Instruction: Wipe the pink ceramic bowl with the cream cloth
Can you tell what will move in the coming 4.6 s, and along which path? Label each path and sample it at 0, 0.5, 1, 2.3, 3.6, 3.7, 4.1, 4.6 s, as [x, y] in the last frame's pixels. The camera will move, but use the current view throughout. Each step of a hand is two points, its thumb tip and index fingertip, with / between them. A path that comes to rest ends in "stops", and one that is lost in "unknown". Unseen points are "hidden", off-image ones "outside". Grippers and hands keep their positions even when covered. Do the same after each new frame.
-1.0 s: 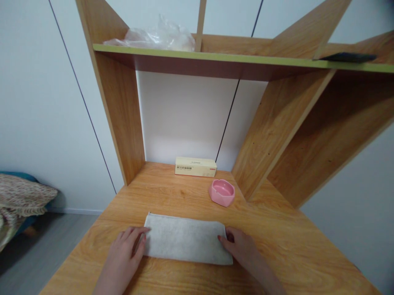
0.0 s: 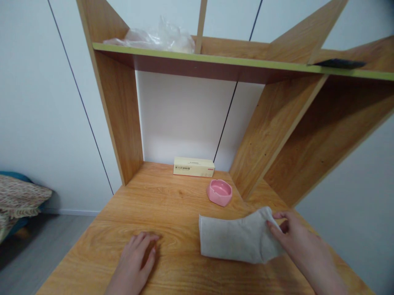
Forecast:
cream cloth: [239, 238] [214, 235] [228, 234] [240, 224] stops
left hand: [157, 250]/[161, 243] [156, 253]/[160, 244] [164, 243]/[169, 235] [177, 205]/[184, 200] stops
right hand: [267, 222]/[273, 222] [213, 228]/[213, 224] [241, 225]/[240, 219] [195, 215]/[190, 211] [195, 218]/[192, 214] stops

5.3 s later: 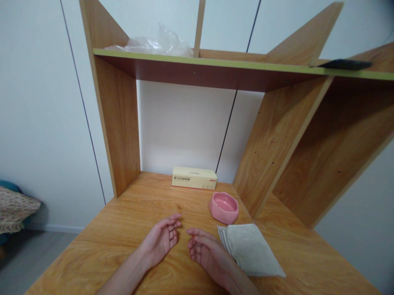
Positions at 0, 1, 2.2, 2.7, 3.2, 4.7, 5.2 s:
cream cloth: [251, 249] [251, 249] [251, 249] [251, 249] [251, 249] [198, 242] [176, 240]
pink ceramic bowl: [224, 207] [224, 207] [225, 208] [216, 203] [149, 196] [154, 196] [154, 196]
left hand: [177, 224]/[179, 216] [177, 225]/[180, 216] [212, 201]/[207, 199] [209, 202]/[206, 206] [142, 196]/[143, 206] [182, 237]/[179, 238] unknown

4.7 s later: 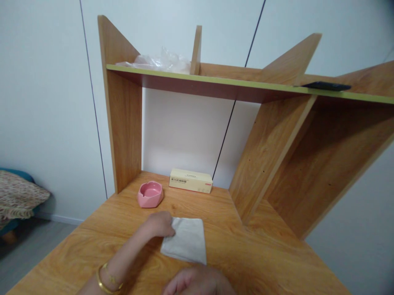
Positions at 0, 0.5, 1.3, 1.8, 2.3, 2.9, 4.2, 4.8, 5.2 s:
cream cloth: [186, 239] [165, 235] [132, 227] stops

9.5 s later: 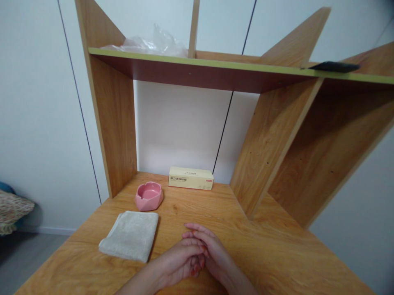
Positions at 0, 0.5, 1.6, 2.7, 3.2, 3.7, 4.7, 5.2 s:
cream cloth: [131, 235] [131, 235] [131, 235] [131, 235] [131, 235] [131, 235] [131, 235] [154, 228]
left hand: [208, 248]/[206, 255] [208, 250]/[206, 256] [208, 251]/[206, 255] [209, 251]/[206, 254] [210, 254]/[207, 258] [210, 254]/[208, 259] [179, 224]/[189, 239] [149, 197]/[151, 194]
right hand: [191, 232]/[188, 227] [192, 233]/[188, 228] [192, 232]/[188, 227] [192, 231]/[188, 227] [192, 231]/[188, 228] [192, 233]/[188, 229] [149, 248]/[144, 238] [161, 235]/[157, 237]

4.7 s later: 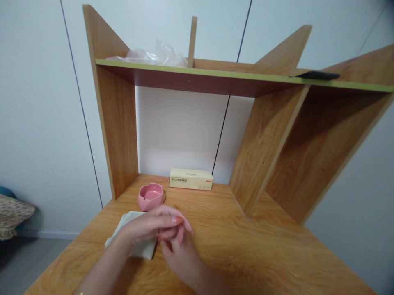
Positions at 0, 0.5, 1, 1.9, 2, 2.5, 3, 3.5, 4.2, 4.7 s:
cream cloth: [134, 233] [157, 227] [232, 218] [205, 216] [205, 215] [200, 216] [208, 219] [210, 212] [198, 215] [195, 220]
pink ceramic bowl: [151, 196] [154, 196] [152, 196] [188, 216] [188, 216] [182, 217] [188, 214] [192, 222] [187, 208] [183, 206]
left hand: [182, 220]/[192, 234] [152, 198]/[153, 194] [156, 201]/[155, 205] [181, 210]/[179, 212] [182, 212]/[181, 214] [176, 212]/[177, 211] [181, 213]/[181, 218] [189, 220]/[187, 228] [182, 216]/[181, 218] [174, 207]/[181, 210]
right hand: [154, 245]/[149, 236] [164, 233]/[160, 235] [239, 226]/[239, 220] [207, 213]/[205, 208] [203, 214]/[202, 208] [193, 229]/[188, 224] [216, 210]/[213, 208] [206, 219]/[201, 215] [188, 229]/[182, 225] [179, 233]/[173, 232]

